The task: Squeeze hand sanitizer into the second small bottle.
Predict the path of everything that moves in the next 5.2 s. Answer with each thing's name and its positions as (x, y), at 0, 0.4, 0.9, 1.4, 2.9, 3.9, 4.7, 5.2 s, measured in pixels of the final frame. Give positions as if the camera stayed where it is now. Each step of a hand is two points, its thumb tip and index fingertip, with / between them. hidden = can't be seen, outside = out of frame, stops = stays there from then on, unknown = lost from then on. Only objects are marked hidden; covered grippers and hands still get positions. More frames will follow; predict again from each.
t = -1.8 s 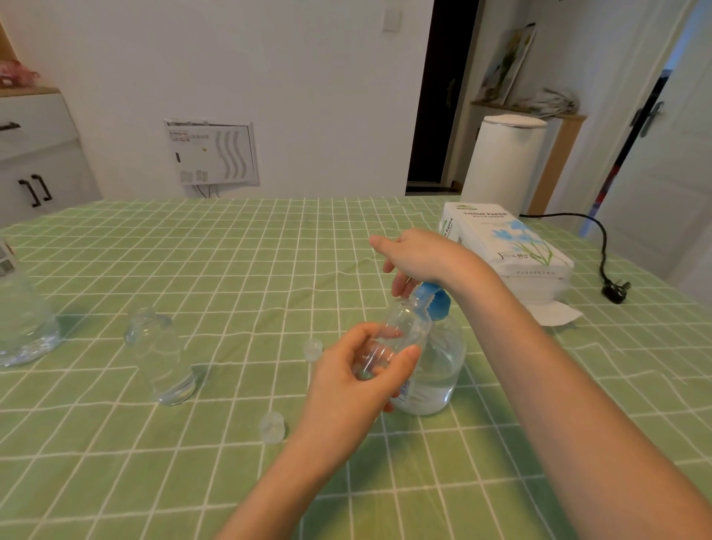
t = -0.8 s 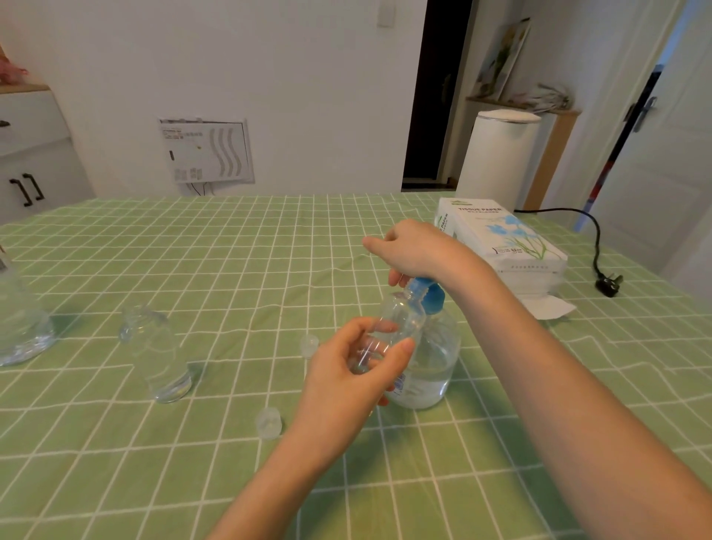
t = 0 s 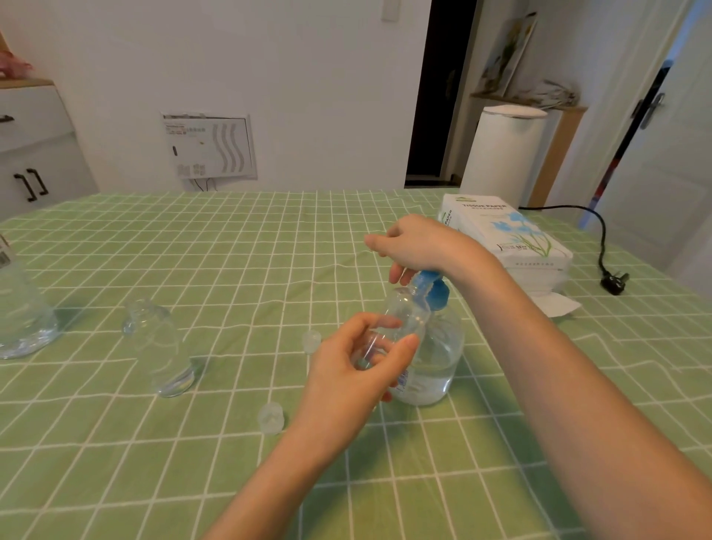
right hand: (362, 232)/(382, 253) (365, 231)/(384, 253) (368, 223)/(384, 243) (366, 236)/(382, 255) (370, 246)/(385, 264) (373, 235)/(383, 245) (375, 231)/(385, 241) (374, 249)/(385, 259)

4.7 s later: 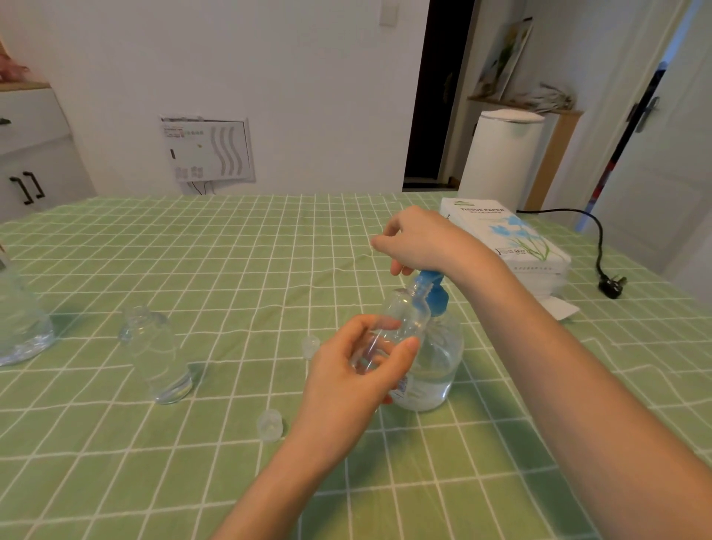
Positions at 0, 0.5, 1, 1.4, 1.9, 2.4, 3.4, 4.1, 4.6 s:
right hand: (374, 236)/(384, 246) (373, 254)/(384, 264) (372, 239)/(381, 249) (371, 252)/(383, 259) (373, 237)/(381, 247) (372, 252)/(385, 260) (371, 252)/(382, 262) (374, 251)/(383, 262) (376, 241)/(383, 248)

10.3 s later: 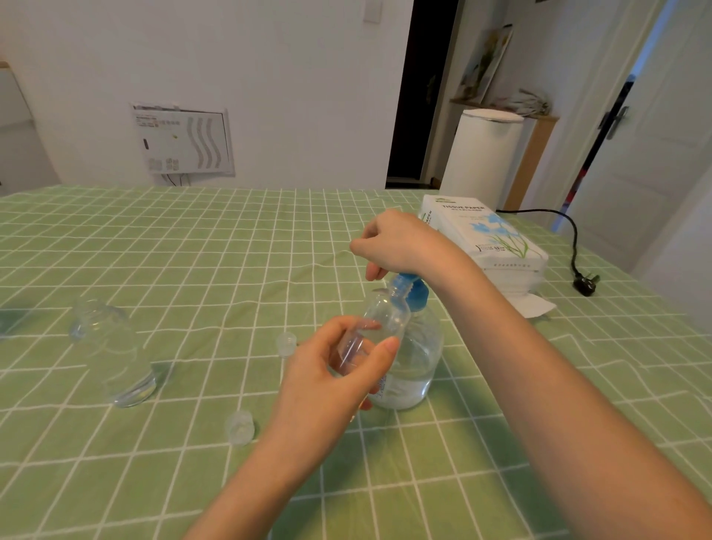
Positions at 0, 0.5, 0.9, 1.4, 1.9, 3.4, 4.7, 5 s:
right hand: (355, 243)/(360, 251) (351, 239)/(358, 247) (352, 247)/(358, 254) (354, 234)/(359, 243) (353, 243)/(359, 250) (349, 239)/(354, 223) (352, 243)/(358, 249) (352, 232)/(356, 239)

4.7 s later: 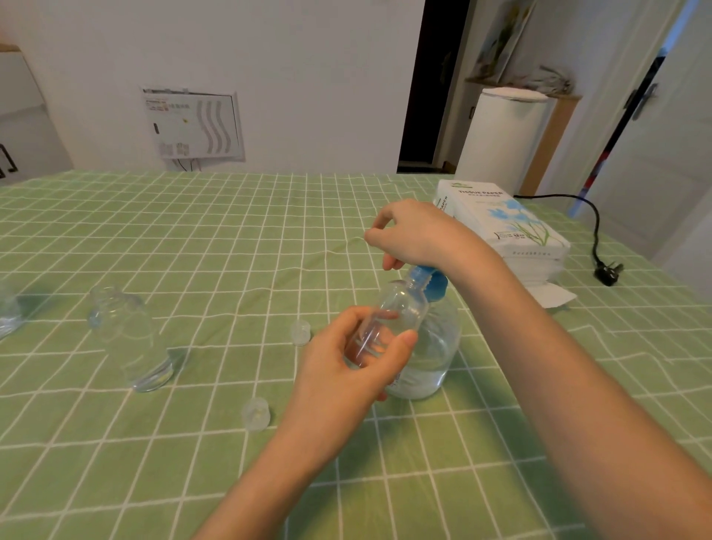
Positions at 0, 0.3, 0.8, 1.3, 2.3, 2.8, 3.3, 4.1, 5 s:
right hand: (367, 230)/(373, 236) (368, 218)/(371, 226) (367, 232)/(374, 238) (366, 226)/(371, 235) (365, 228)/(371, 239) (364, 227)/(369, 238) (368, 217)/(365, 228) (369, 215)/(369, 225) (367, 227)/(369, 237)

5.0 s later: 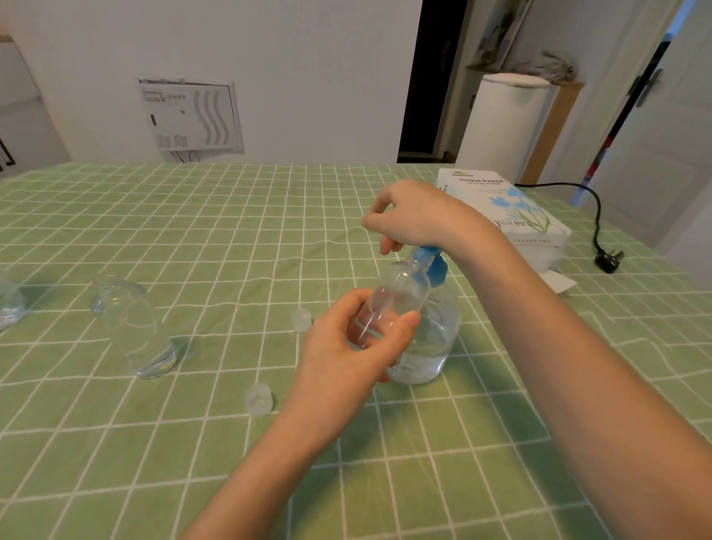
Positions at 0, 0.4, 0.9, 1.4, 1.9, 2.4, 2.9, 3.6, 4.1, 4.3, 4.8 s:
right hand: (366, 215)/(369, 225) (367, 206)/(365, 215) (367, 221)/(373, 228) (364, 212)/(367, 223) (365, 207)/(366, 216) (364, 220)/(369, 231) (366, 208)/(369, 217) (368, 204)/(373, 210) (368, 217)/(373, 225) stops

